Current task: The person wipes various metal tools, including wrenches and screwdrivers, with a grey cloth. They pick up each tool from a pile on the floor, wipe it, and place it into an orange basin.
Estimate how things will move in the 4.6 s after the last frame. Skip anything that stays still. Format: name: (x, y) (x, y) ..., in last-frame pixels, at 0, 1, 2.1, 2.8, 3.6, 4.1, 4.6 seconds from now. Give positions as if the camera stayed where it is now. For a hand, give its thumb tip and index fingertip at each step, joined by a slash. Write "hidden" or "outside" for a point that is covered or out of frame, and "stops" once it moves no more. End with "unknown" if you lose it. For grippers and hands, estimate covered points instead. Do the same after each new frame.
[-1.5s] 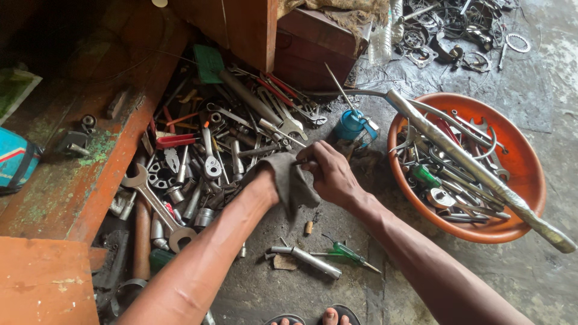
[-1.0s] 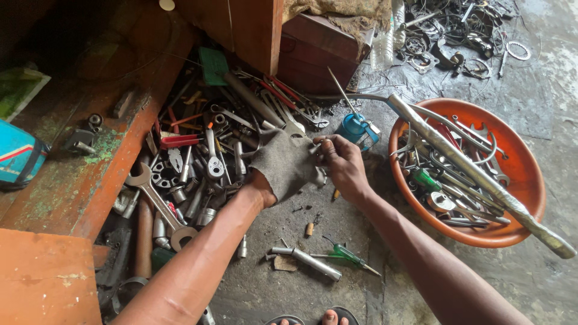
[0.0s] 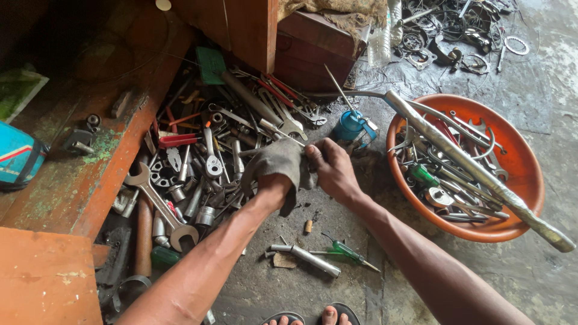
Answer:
grey cloth: (278, 164) (283, 163) (272, 160) (262, 158) (246, 163) (257, 164) (274, 142)
T-handle socket wrench with yellow handle: (298, 143) (298, 143) (298, 143) (298, 143) (298, 143) (296, 126) (260, 149)
left hand: (296, 158)/(303, 162) (286, 141)/(301, 142) (266, 124)/(279, 144) (262, 125)/(270, 133) (242, 134)/(256, 140) (263, 140)/(271, 144) (262, 129)/(268, 133)
right hand: (308, 147)/(309, 153) (316, 145)/(309, 137) (334, 152)/(332, 142) (384, 150)/(378, 146) (342, 172)/(343, 170) (330, 157)/(333, 161) (279, 172)/(283, 159)

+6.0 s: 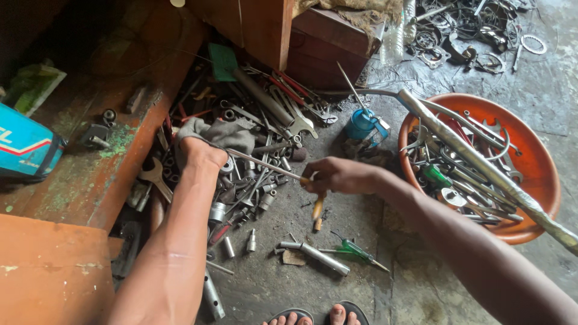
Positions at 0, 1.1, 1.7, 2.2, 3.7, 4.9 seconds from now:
grey cloth: (219, 136) (253, 150) (276, 141) (273, 146) (285, 147) (235, 129)
T-handle socket wrench with yellow handle: (269, 166) (340, 134) (310, 143) (290, 171) (313, 166) (337, 166)
left hand: (208, 125)/(208, 130) (271, 132)/(267, 140) (298, 127)/(300, 145) (256, 118)/(267, 131) (284, 138)/(288, 147) (231, 104)/(226, 116)
right hand: (305, 186)/(302, 190) (334, 124)/(321, 130) (302, 176)/(302, 165) (295, 197)/(296, 193) (329, 181)/(332, 180) (353, 166)/(346, 168)

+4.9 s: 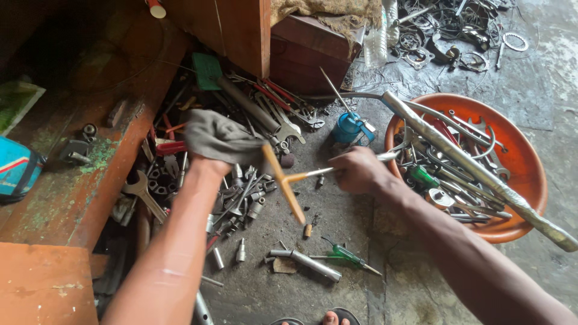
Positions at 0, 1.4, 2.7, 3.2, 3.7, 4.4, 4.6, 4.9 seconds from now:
grey cloth: (219, 138) (216, 157) (211, 152) (211, 151) (210, 157) (258, 145) (219, 133) (214, 122)
T-handle socket wrench with yellow handle: (323, 171) (464, 172) stops
flat forked wrench with slotted handle: (284, 125) (284, 125) (284, 125) (284, 125) (293, 130) (259, 137) (247, 160) (242, 169)
left hand: (214, 113)/(210, 125) (183, 121)/(201, 133) (193, 122)/(209, 126) (197, 121)/(210, 125) (191, 127)/(210, 130) (247, 123)/(260, 134) (223, 127)/(234, 134) (216, 120)/(224, 126)
right hand: (340, 169)/(333, 172) (350, 162)/(345, 154) (306, 130)/(306, 130) (301, 133)/(300, 130) (310, 135)/(312, 144) (278, 163)/(279, 171) (260, 184)/(266, 190) (266, 193)/(277, 204)

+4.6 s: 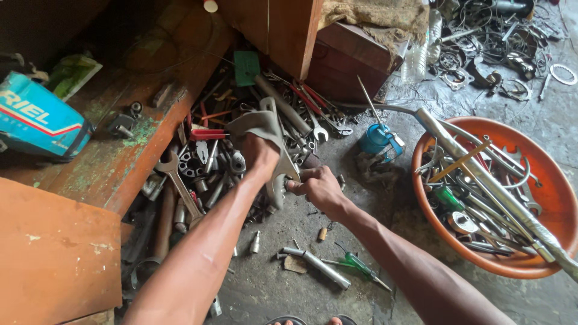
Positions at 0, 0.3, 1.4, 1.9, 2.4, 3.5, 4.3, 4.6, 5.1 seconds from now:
grey cloth: (256, 129) (252, 118) (260, 121) (240, 143) (297, 165) (304, 178) (298, 198) (338, 180) (334, 162)
flat forked wrench with slotted handle: (281, 158) (275, 166) (285, 171) (293, 177) (302, 152) (342, 153) (366, 158) (364, 172) (365, 164)
left hand: (261, 123)/(270, 132) (255, 116)/(261, 122) (268, 120)/(266, 120) (238, 125)/(250, 134) (308, 155)/(310, 164) (314, 172)/(321, 171) (311, 168)/(316, 185) (354, 180)/(361, 194) (344, 173)/(350, 178)
right hand: (289, 183)/(293, 190) (293, 193)/(302, 205) (305, 199)/(306, 196) (326, 194)/(326, 197) (311, 186)/(314, 191) (374, 115)/(357, 128) (391, 101)/(388, 117) (356, 106)/(368, 123) (359, 114)/(357, 125)

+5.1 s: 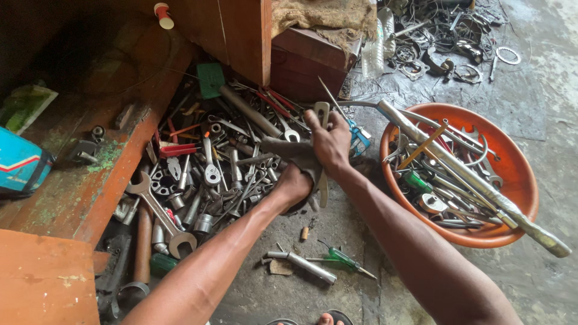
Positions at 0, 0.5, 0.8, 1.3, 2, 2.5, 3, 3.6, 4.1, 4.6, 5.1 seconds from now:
grey cloth: (298, 161) (309, 176) (295, 183) (295, 160) (298, 185) (272, 180) (232, 157) (222, 158) (185, 133) (214, 154) (218, 156)
flat forked wrench with slotted handle: (322, 158) (340, 158) (334, 161) (306, 174) (318, 174) (347, 149) (464, 188) (470, 193) stops
left hand: (309, 171)/(315, 175) (309, 189)/(317, 190) (308, 166)/(314, 178) (302, 156)/(312, 158) (287, 187)/(293, 191) (270, 167)/(281, 163) (200, 136)/(247, 127) (198, 128)/(225, 131) (173, 118)/(185, 104) (196, 124)/(210, 124) (200, 134)/(213, 139)
right hand: (312, 111)/(313, 122) (370, 107)/(354, 130) (359, 102)/(348, 117) (314, 112)/(309, 132) (328, 112)/(323, 131) (391, 110)/(374, 121) (430, 148)/(436, 150) (329, 167)/(331, 160) (299, 165)/(299, 159) (284, 157)/(284, 145) (287, 156)/(289, 154)

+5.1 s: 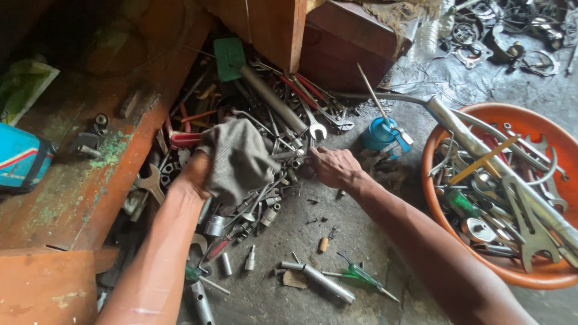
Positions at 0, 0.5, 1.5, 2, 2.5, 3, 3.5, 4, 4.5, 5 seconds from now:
grey cloth: (237, 160) (250, 175) (239, 155) (253, 173) (264, 183) (258, 173) (244, 130) (240, 167) (283, 169) (275, 171)
long ring spanner: (284, 156) (304, 140) (267, 172) (305, 172) (303, 182) (292, 173) (282, 148) (331, 120) (345, 133) (333, 127)
left hand: (218, 135)/(233, 140) (269, 156)/(268, 165) (219, 146)/(222, 146) (248, 161)/(255, 160) (265, 190)/(267, 195) (248, 171)/(249, 169) (231, 132)/(239, 123) (240, 162)/(252, 154) (282, 159)/(280, 149) (275, 151)/(275, 143)
right hand: (313, 159)/(315, 155) (348, 130)/(339, 145) (303, 195)/(301, 197) (356, 178)/(343, 173) (335, 177)/(335, 178) (322, 176)/(311, 176) (300, 162)/(293, 151) (321, 148)/(317, 140) (321, 130)/(326, 128) (314, 124)/(317, 124)

